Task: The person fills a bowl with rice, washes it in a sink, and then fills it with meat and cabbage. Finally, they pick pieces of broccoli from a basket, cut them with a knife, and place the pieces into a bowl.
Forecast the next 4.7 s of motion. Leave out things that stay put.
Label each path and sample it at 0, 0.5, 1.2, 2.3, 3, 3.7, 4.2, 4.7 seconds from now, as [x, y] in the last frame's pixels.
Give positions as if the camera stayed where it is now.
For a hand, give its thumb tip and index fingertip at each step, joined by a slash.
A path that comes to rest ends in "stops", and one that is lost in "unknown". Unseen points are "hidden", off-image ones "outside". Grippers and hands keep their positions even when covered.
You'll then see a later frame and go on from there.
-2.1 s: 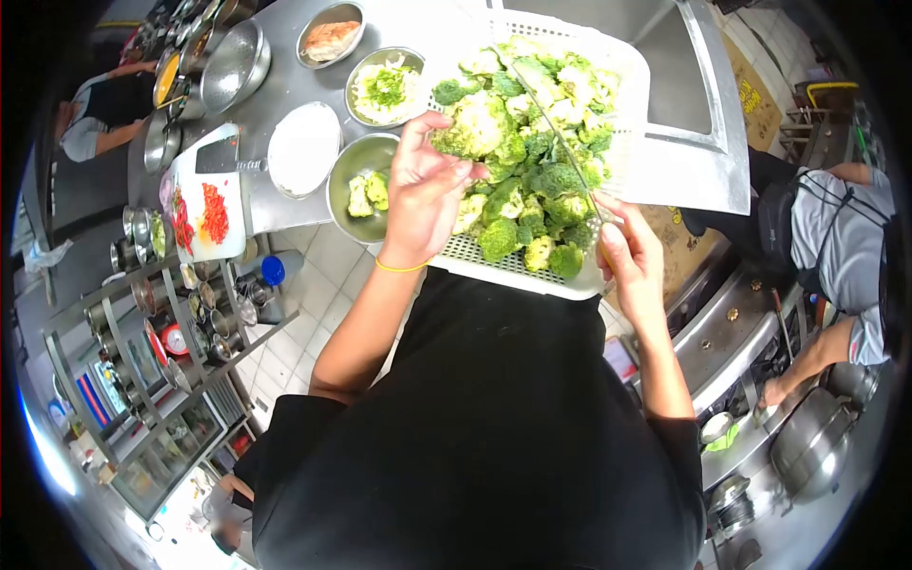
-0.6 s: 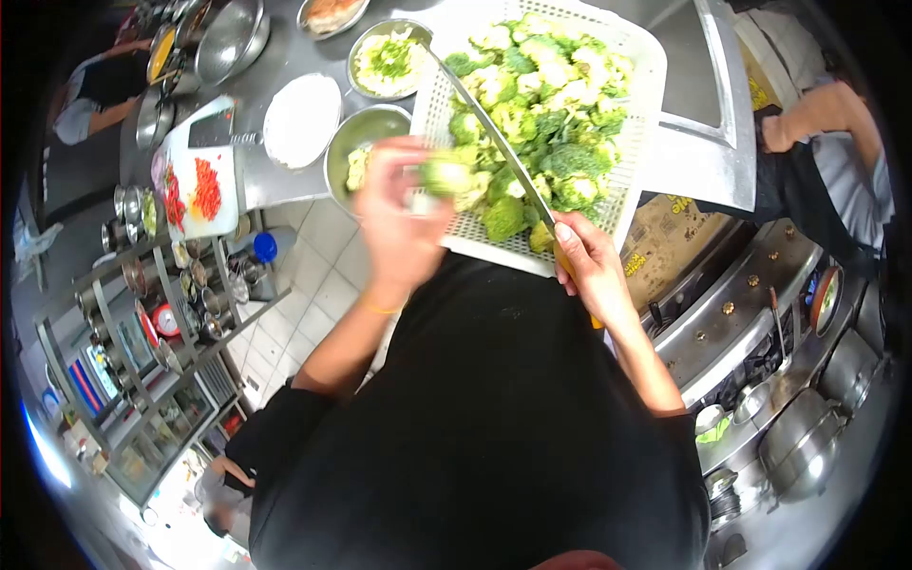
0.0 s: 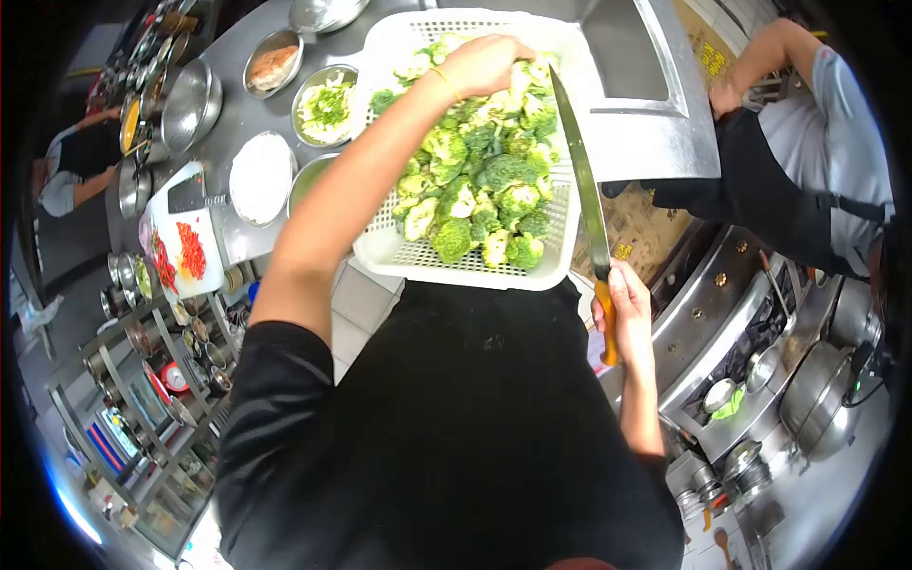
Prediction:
long knife with yellow handle: [591, 207] [575, 181] [359, 208] [625, 197] [348, 190] [371, 164] [375, 151] [523, 156]
broccoli floret: [522, 74] [444, 132] [373, 177] hidden hidden hidden hidden hidden
broccoli floret: hidden hidden hidden [545, 106] hidden hidden [367, 179] [296, 214]
left hand: [504, 64]/[532, 51] [436, 144]/[436, 125] [355, 186]/[356, 166] [529, 106]/[557, 90] [339, 167]/[385, 144] [412, 187]/[399, 149] [401, 173]/[378, 135] [307, 226]/[290, 192]
right hand: [611, 267]/[593, 258] [601, 265]/[592, 243] [446, 243]/[443, 194] [631, 213]/[627, 199] [437, 228]/[439, 182] [452, 220]/[460, 172] [459, 208]/[458, 170] [567, 221]/[556, 210]

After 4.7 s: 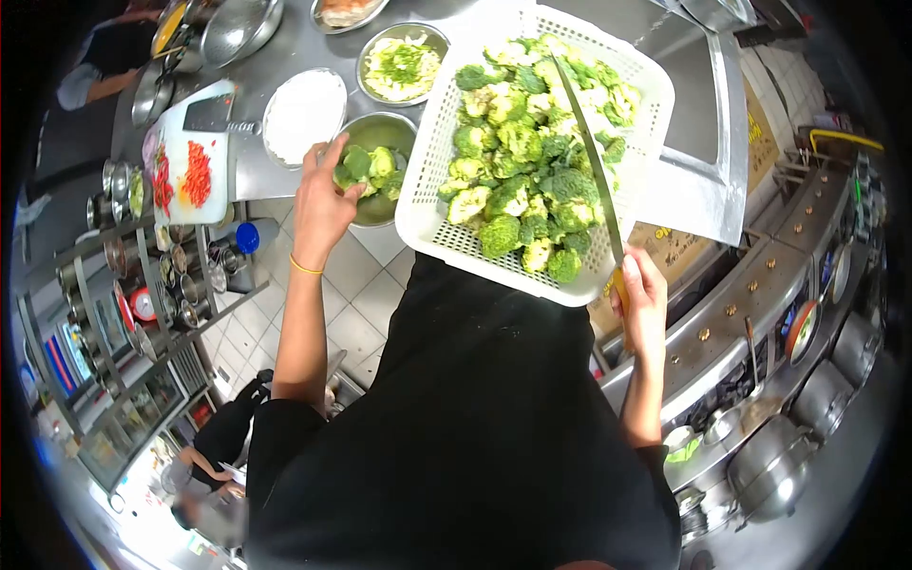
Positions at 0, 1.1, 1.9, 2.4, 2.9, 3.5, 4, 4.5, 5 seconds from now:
long knife with yellow handle: [600, 182] [471, 155] [519, 144] [534, 143] [554, 155] [588, 162] [555, 184] [650, 240] [678, 259]
broccoli floret: [352, 165] [359, 191] [359, 191] [359, 191] [359, 191] hidden hidden hidden hidden
broccoli floret: hidden hidden [509, 146] [516, 141] [518, 133] [448, 138] [501, 128] [369, 157] hidden
left hand: [353, 181]/[346, 139] [478, 152]/[477, 120] [528, 151]/[520, 120] [528, 147]/[510, 128] [520, 146]/[498, 126] [446, 156]/[429, 107] [508, 159]/[478, 121] [360, 161]/[353, 130] [580, 121]/[617, 128]
right hand: [625, 256]/[613, 241] [545, 242]/[560, 198] [566, 241]/[579, 208] [577, 237]/[586, 207] [582, 242]/[584, 222] [587, 266]/[595, 245] [571, 281]/[575, 286] [652, 269]/[639, 271] [664, 295]/[665, 275]

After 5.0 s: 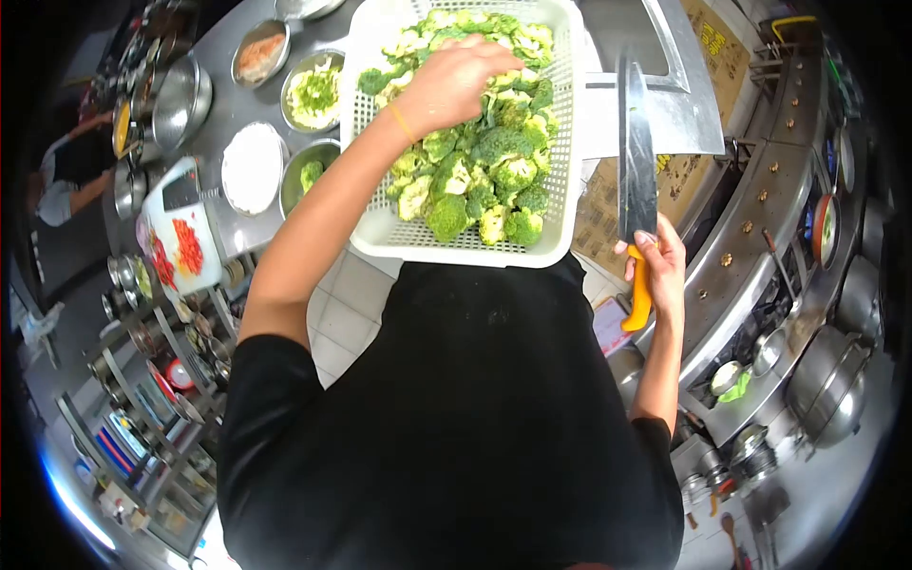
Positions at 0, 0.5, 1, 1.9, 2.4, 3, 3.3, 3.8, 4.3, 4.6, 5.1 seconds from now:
long knife with yellow handle: [638, 182] [610, 144] [450, 85] [433, 104] [457, 121] [613, 66] [482, 101] [487, 107] stops
broccoli floret: hidden [454, 48] [407, 96] [390, 114] [389, 121] [268, 183] [276, 200] [284, 195] [288, 210] [292, 210] [301, 194]
left hand: [479, 79]/[520, 70] [452, 52]/[461, 13] [396, 109]/[385, 72] [398, 130]/[378, 92] [385, 135]/[368, 108] [258, 204]/[246, 167] [270, 218]/[256, 189] [276, 214]/[260, 186] [282, 227]/[267, 200] [287, 227]/[272, 198] [301, 205]/[287, 181]
right hand: [640, 228]/[635, 204] [607, 213]/[617, 173] [517, 181]/[504, 123] [513, 192]/[497, 144] [519, 185]/[498, 146] [628, 140]/[629, 94] [522, 171]/[518, 98] [543, 270]/[534, 197] [615, 135]/[628, 63] [568, 163]/[553, 134] [493, 366]/[491, 359]

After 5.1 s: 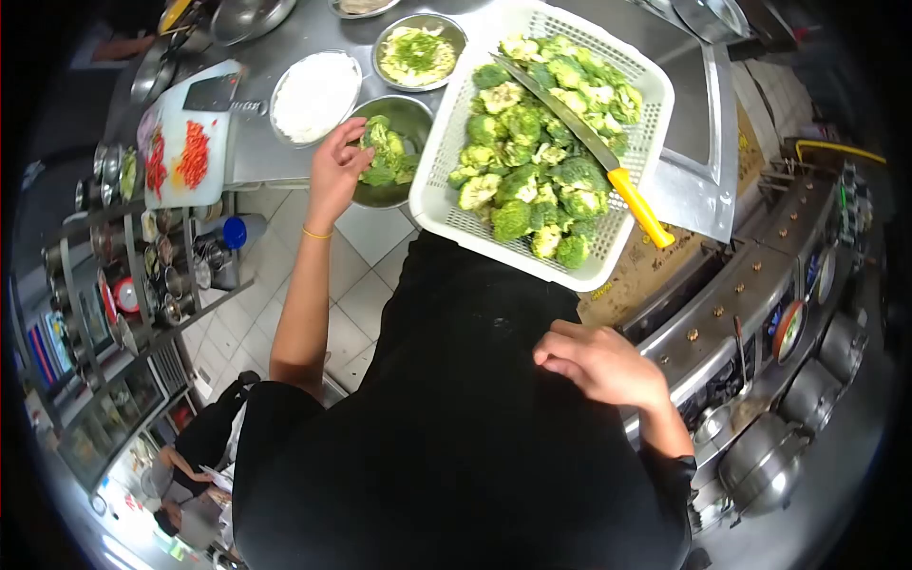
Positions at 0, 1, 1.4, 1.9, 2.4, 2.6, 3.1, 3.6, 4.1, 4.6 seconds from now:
long knife with yellow handle: [589, 140] [700, 200] [555, 120] [553, 142] [571, 143] [616, 148] [677, 194] [657, 152] [521, 106] [659, 172]
broccoli floret: hidden [581, 63] [563, 95] [533, 153] [571, 188] [392, 130] hidden hidden hidden hidden
broccoli floret: hidden hidden hidden hidden hidden hidden [563, 51] [573, 89] [472, 104] [384, 130]
left hand: [372, 150]/[367, 120] [568, 53]/[571, 33] [545, 81]/[565, 77] [523, 147]/[517, 131] [576, 191]/[565, 165] [405, 135]/[393, 107] [561, 50]/[557, 36] [567, 65]/[586, 71] [558, 102]/[559, 98] [392, 124]/[386, 102]
right hand: [551, 365]/[551, 358] [677, 270]/[687, 248] [620, 209]/[628, 168] [613, 235]/[600, 203] [593, 205]/[587, 178] [632, 217]/[616, 195] [661, 249]/[646, 237] [665, 190]/[675, 164] [608, 168]/[600, 140] [662, 241]/[665, 227]

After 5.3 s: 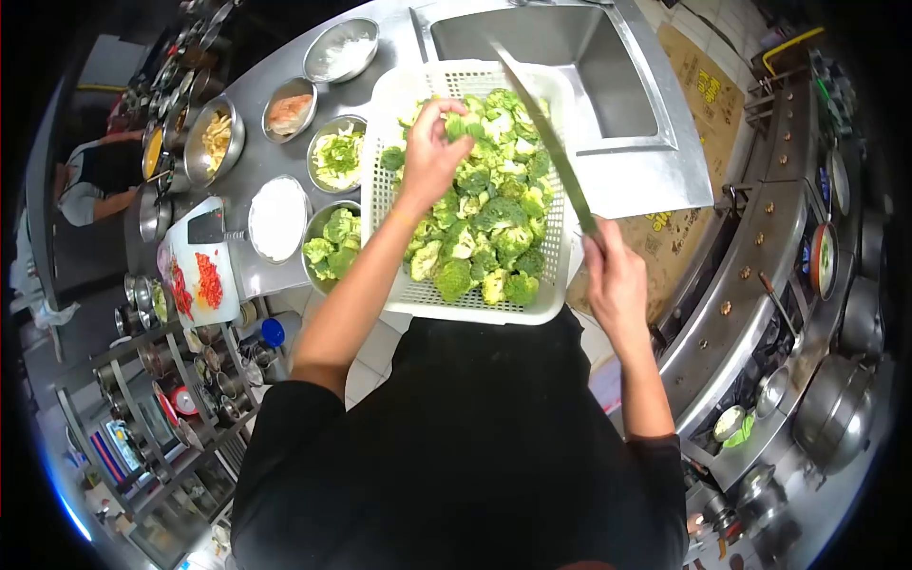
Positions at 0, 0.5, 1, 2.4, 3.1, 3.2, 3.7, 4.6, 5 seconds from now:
long knife with yellow handle: [566, 174] [434, 161] [525, 169] [542, 177] [613, 225] [613, 213] [475, 199] [507, 203] [522, 192]
broccoli floret: [457, 127] [396, 178] [297, 247] hidden hidden hidden hidden hidden hidden
broccoli floret: hidden hidden hidden hidden [541, 124] [526, 110] [430, 177] [301, 249] [316, 242]
left hand: [472, 140]/[465, 115] [402, 182]/[393, 160] [307, 251]/[286, 231] [321, 248]/[311, 227] [535, 129]/[530, 110] [532, 122]/[517, 105] [440, 176]/[430, 156] [320, 241]/[306, 237] [329, 249]/[315, 233]
right hand: [590, 239]/[593, 221] [488, 217]/[480, 196] [540, 226]/[544, 200] [573, 239]/[574, 217] [613, 275]/[618, 251] [614, 268]/[622, 242] [549, 263]/[526, 230] [537, 252]/[534, 227] [547, 247]/[549, 213]

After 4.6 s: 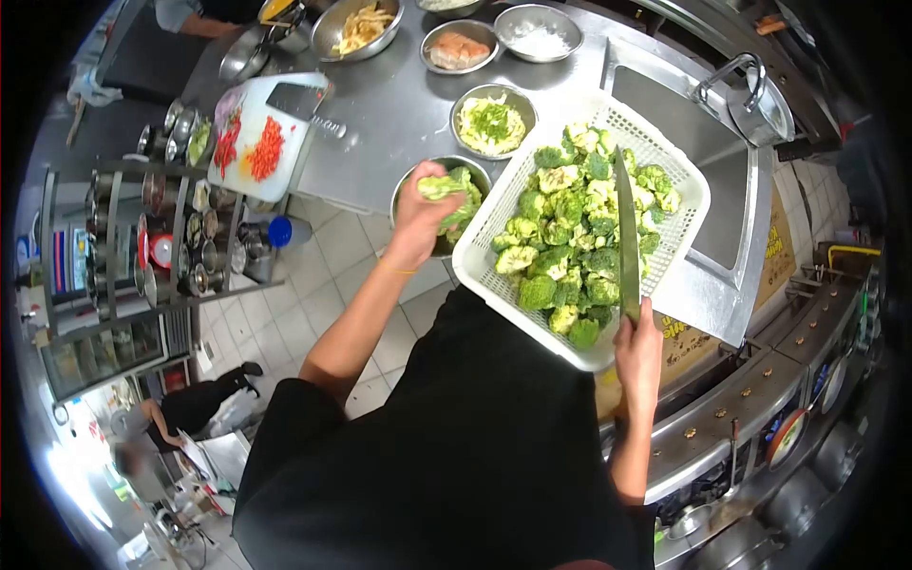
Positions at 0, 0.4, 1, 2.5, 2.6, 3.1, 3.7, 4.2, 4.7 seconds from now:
long knife with yellow handle: [628, 264] [648, 264] [687, 311] [628, 264] [637, 247] [637, 259] [636, 270] [659, 272] [681, 295]
broccoli floret: hidden hidden [658, 179] [609, 209] [621, 222] [610, 205] [615, 204] [446, 185] hidden
left hand: [466, 193]/[452, 179] [453, 202]/[450, 178] [648, 177]/[665, 165] [607, 211]/[611, 190] [620, 228]/[622, 205] [620, 217]/[609, 191] [610, 207]/[615, 188] [447, 189]/[448, 160] [633, 200]/[651, 188]
right hand: [630, 316]/[637, 295] [643, 318]/[657, 293] [675, 355]/[687, 333] [623, 322]/[633, 296] [630, 305]/[641, 278] [633, 330]/[647, 297] [627, 331]/[641, 308] [650, 310]/[661, 289] [669, 335]/[677, 316]

